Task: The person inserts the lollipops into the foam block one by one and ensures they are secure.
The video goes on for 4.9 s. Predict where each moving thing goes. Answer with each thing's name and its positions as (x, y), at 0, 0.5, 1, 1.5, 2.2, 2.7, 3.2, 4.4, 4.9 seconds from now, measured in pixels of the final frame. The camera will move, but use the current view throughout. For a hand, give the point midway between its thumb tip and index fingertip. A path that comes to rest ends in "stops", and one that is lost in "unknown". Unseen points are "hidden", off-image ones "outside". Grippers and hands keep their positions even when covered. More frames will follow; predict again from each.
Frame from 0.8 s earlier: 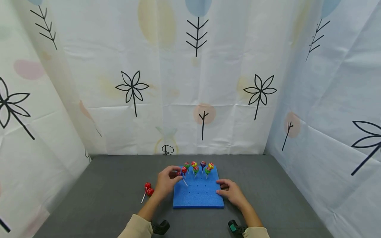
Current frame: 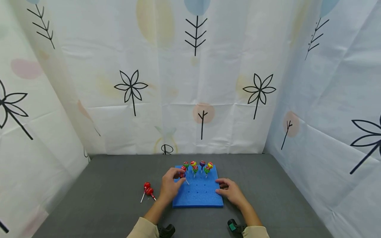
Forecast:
left hand: (184, 176) (188, 177) (190, 178) (190, 178) (188, 179) (180, 182) (171, 187) (151, 192) (152, 192)

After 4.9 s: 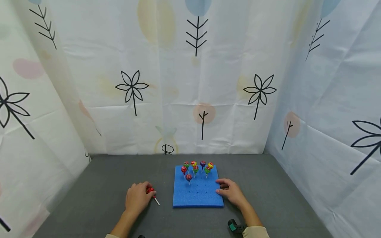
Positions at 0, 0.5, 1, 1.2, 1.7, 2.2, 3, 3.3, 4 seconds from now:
red lollipop: (151, 190) (154, 190) (160, 185) (162, 183) (167, 177) (176, 170) (190, 169) (192, 172) (194, 177)
left hand: (152, 192) (155, 190) (160, 185) (161, 183) (167, 177) (177, 170) (191, 169) (193, 172) (195, 177)

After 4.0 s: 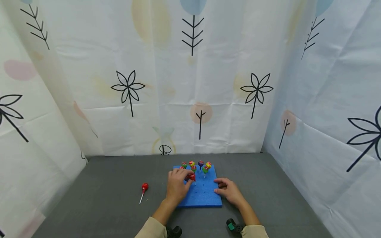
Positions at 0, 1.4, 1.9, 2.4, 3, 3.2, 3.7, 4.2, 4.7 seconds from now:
left hand: (193, 178) (195, 180) (195, 181) (192, 183) (179, 187) (175, 189) (165, 189) (159, 186) (154, 184)

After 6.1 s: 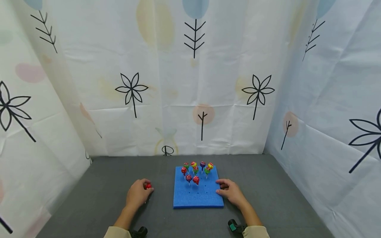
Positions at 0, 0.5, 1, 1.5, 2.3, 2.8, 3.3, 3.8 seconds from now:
red lollipop: (148, 186) (152, 181) (158, 177) (165, 178) (176, 184) (178, 184) (180, 183) (185, 183)
left hand: (150, 188) (153, 183) (159, 178) (165, 179) (175, 184) (178, 185) (180, 185) (185, 184)

